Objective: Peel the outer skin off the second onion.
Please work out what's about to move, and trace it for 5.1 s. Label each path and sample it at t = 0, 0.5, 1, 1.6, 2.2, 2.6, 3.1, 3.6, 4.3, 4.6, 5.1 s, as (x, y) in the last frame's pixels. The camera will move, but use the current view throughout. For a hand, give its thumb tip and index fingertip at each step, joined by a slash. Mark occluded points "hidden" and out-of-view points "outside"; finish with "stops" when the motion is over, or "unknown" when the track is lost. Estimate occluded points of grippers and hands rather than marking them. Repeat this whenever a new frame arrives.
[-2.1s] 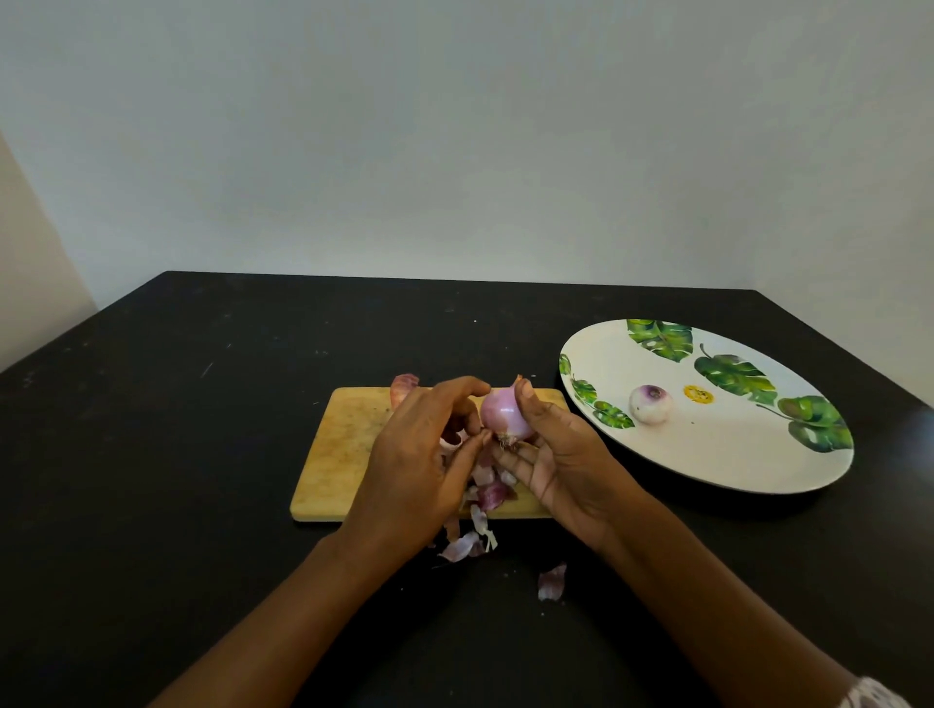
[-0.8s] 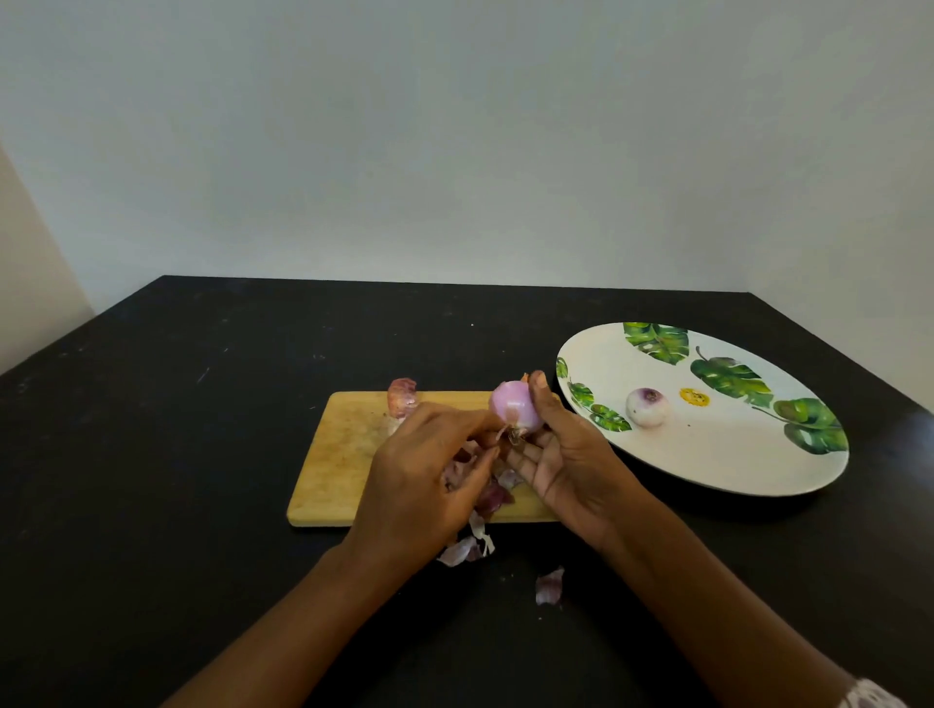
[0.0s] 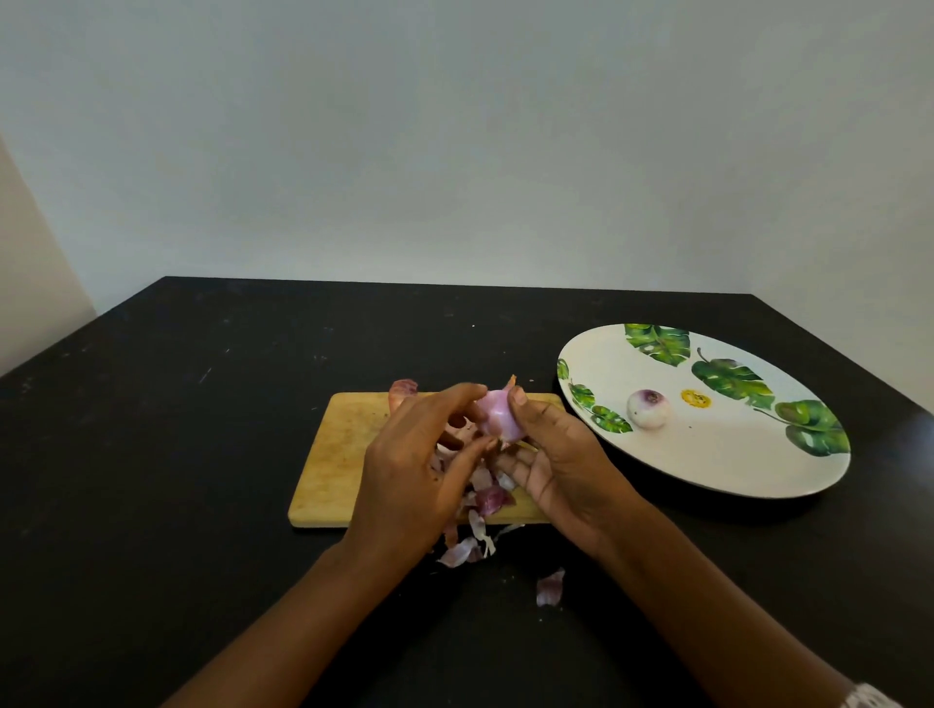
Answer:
pink-purple onion with a pointed tip: (502, 415) (496, 424) (496, 425) (498, 418) (520, 400) (508, 408) (498, 423) (494, 430) stops
left hand: (493, 433)/(485, 378) (473, 441)/(475, 377) (478, 438)/(468, 363) (483, 435)/(486, 386) (476, 444)/(485, 406) (469, 427)/(447, 342) (501, 439)/(481, 369) (507, 450)/(491, 369) (471, 437)/(489, 376) (474, 432)/(494, 378) (469, 427)/(478, 386)
right hand: (509, 390)/(482, 399) (495, 409)/(489, 406) (495, 408)/(485, 410) (506, 397)/(481, 404) (540, 374)/(515, 390) (521, 391)/(502, 391) (516, 406)/(481, 402) (506, 399)/(477, 409) (505, 398)/(477, 410) (504, 394)/(483, 408) (507, 395)/(490, 402)

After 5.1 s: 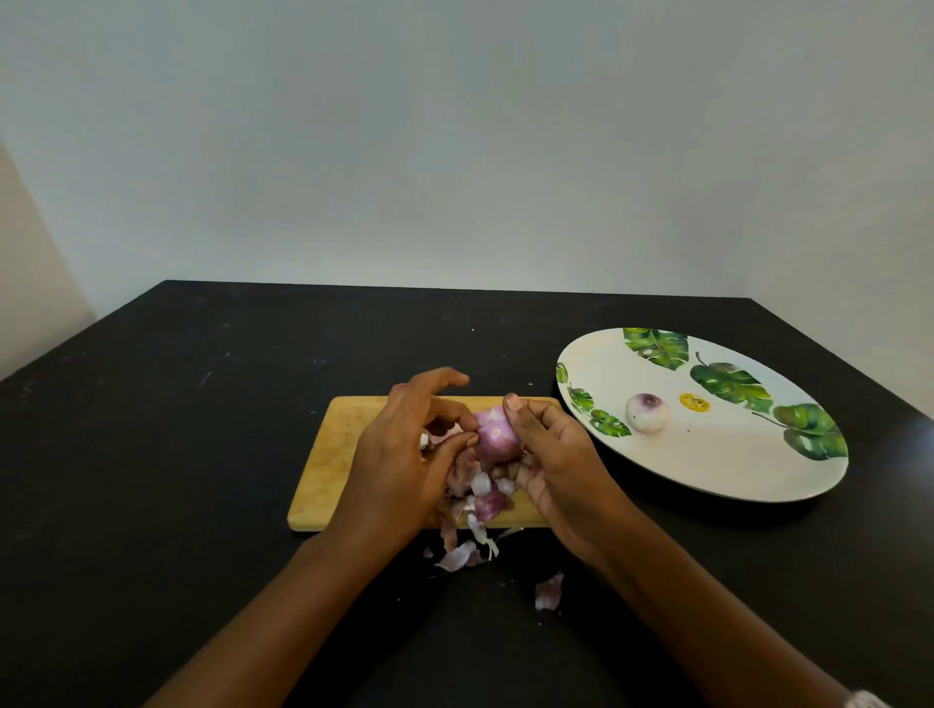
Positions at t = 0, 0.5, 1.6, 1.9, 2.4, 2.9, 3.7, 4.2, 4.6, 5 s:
pink-purple onion with a pointed tip: (498, 435) (493, 436) (512, 408) (493, 422) (492, 425) (491, 429) (490, 430) (512, 412) (522, 410) (509, 420)
left hand: (468, 431)/(478, 391) (461, 445)/(472, 446) (484, 425)/(483, 401) (502, 437)/(488, 381) (486, 441)/(456, 366) (484, 451)/(462, 393) (477, 450)/(464, 402) (482, 439)/(485, 415) (476, 429)/(480, 421) (494, 442)/(484, 416)
right hand: (506, 399)/(489, 406) (503, 406)/(489, 406) (529, 396)/(506, 391) (508, 413)/(496, 388) (494, 421)/(502, 383) (481, 427)/(500, 388) (487, 429)/(500, 388) (527, 393)/(514, 393) (539, 388)/(516, 390) (527, 391)/(488, 401)

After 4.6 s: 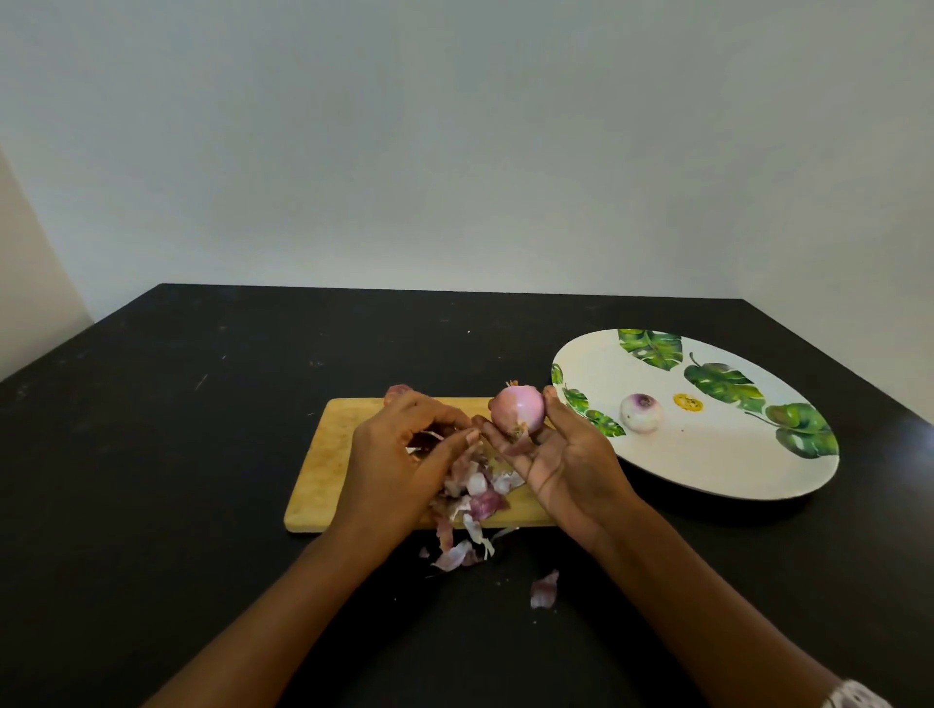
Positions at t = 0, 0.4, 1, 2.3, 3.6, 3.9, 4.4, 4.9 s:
pink-purple onion with a pointed tip: (517, 410) (504, 421) (482, 430) (479, 429) (486, 426) (488, 426) (510, 409) (519, 405)
left hand: (471, 429)/(474, 421) (489, 441)/(479, 416) (500, 438)/(470, 381) (444, 421)/(428, 428) (468, 428)/(462, 395) (461, 427)/(462, 398) (503, 463)/(512, 428) (477, 441)/(482, 434)
right hand: (534, 388)/(511, 390) (522, 392)/(483, 402) (496, 416)/(467, 401) (466, 429)/(474, 396) (495, 410)/(481, 394) (493, 410)/(482, 395) (524, 391)/(504, 390) (538, 380)/(515, 388)

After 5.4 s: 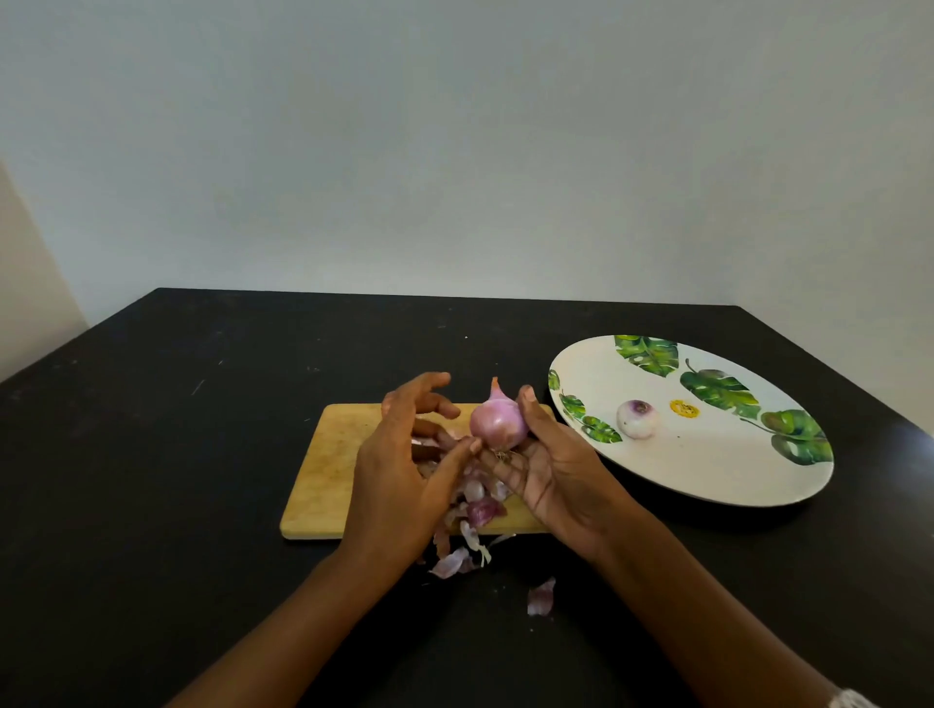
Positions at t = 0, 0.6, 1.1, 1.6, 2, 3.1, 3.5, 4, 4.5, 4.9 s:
pink-purple onion with a pointed tip: (499, 423) (493, 433) (487, 438) (490, 430) (486, 435) (486, 437) (478, 443) (489, 429) (510, 417) (503, 421)
left hand: (478, 441)/(455, 374) (474, 448)/(475, 398) (466, 453)/(476, 406) (468, 437)/(458, 376) (464, 443)/(458, 399) (464, 442)/(443, 368) (465, 462)/(457, 383) (485, 482)/(469, 406) (457, 451)/(455, 441) (443, 440)/(457, 433)
right hand: (520, 387)/(484, 398) (504, 403)/(475, 417) (497, 412)/(479, 415) (502, 404)/(479, 411) (499, 411)/(473, 413) (496, 411)/(477, 415) (484, 417)/(464, 424) (506, 397)/(476, 412) (528, 386)/(508, 400) (520, 386)/(492, 399)

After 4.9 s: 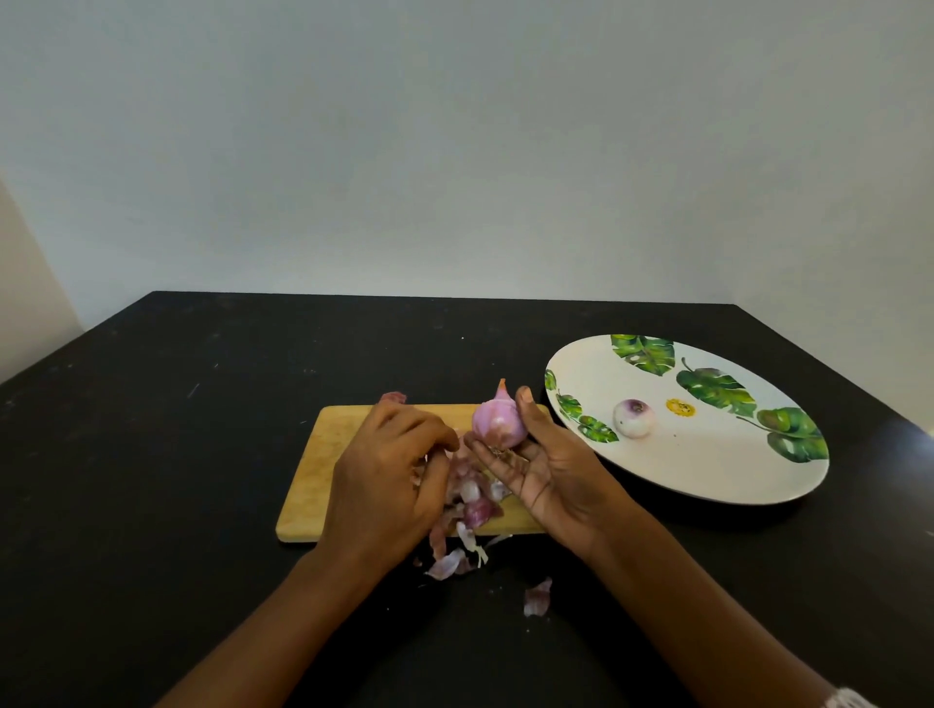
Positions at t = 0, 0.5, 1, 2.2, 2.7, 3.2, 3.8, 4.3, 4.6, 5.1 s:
pink-purple onion with a pointed tip: (499, 422) (485, 438) (486, 444) (486, 445) (488, 438) (505, 420) (491, 428) (502, 417) (479, 428) (486, 429)
left hand: (439, 441)/(453, 434) (470, 441)/(472, 397) (462, 450)/(463, 400) (466, 452)/(461, 402) (477, 451)/(481, 405) (458, 449)/(466, 406) (470, 456)/(462, 399) (488, 460)/(489, 431) (486, 447)/(461, 390) (472, 444)/(469, 413)
right hand: (516, 387)/(489, 400) (489, 413)/(464, 422) (482, 427)/(477, 422) (481, 424)/(469, 428) (494, 411)/(473, 419) (519, 386)/(501, 402) (507, 397)/(469, 416) (521, 390)/(502, 396) (490, 407)/(467, 408) (490, 407)/(463, 412)

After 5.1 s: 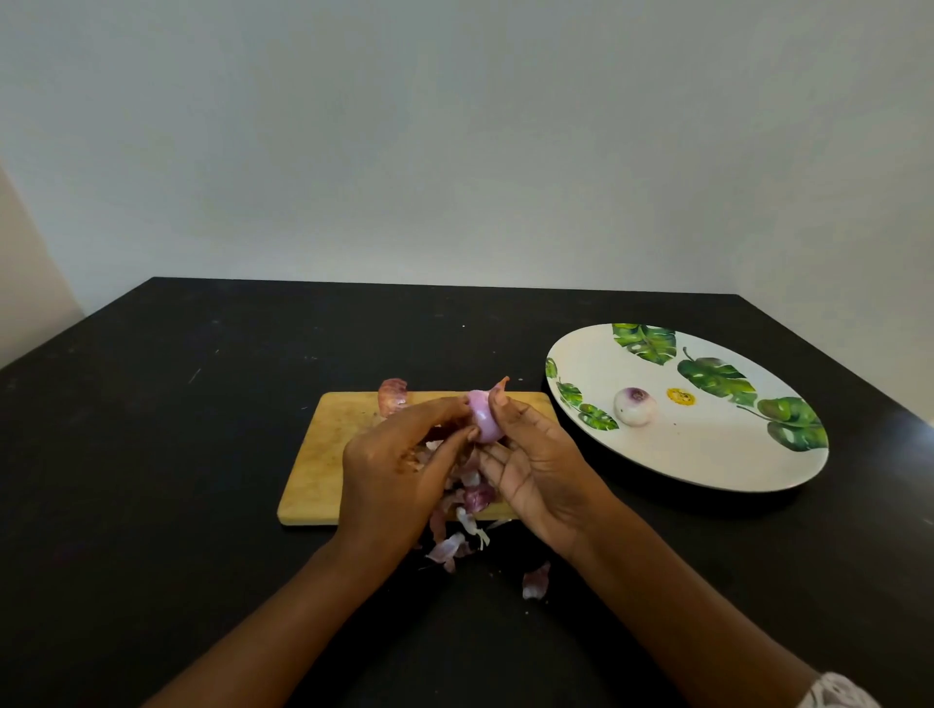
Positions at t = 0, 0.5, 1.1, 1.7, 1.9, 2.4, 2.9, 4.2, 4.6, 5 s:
pink-purple onion with a pointed tip: (486, 415) (488, 411) (498, 406) (497, 406) (507, 401) (499, 400) (495, 402) (479, 421) (500, 403) (481, 416)
left hand: (472, 429)/(469, 398) (466, 430)/(467, 411) (474, 425)/(447, 356) (456, 421)/(456, 402) (449, 408)/(442, 401) (445, 419)/(440, 368) (473, 413)/(465, 404) (463, 430)/(465, 416) (442, 407)/(442, 390) (474, 426)/(457, 384)
right hand: (490, 393)/(463, 398) (498, 387)/(472, 398) (511, 377)/(487, 389) (511, 377)/(487, 389) (522, 373)/(509, 381) (517, 378)/(496, 380) (507, 387)/(491, 382) (486, 400)/(474, 398) (517, 386)/(494, 389) (490, 401)/(471, 395)

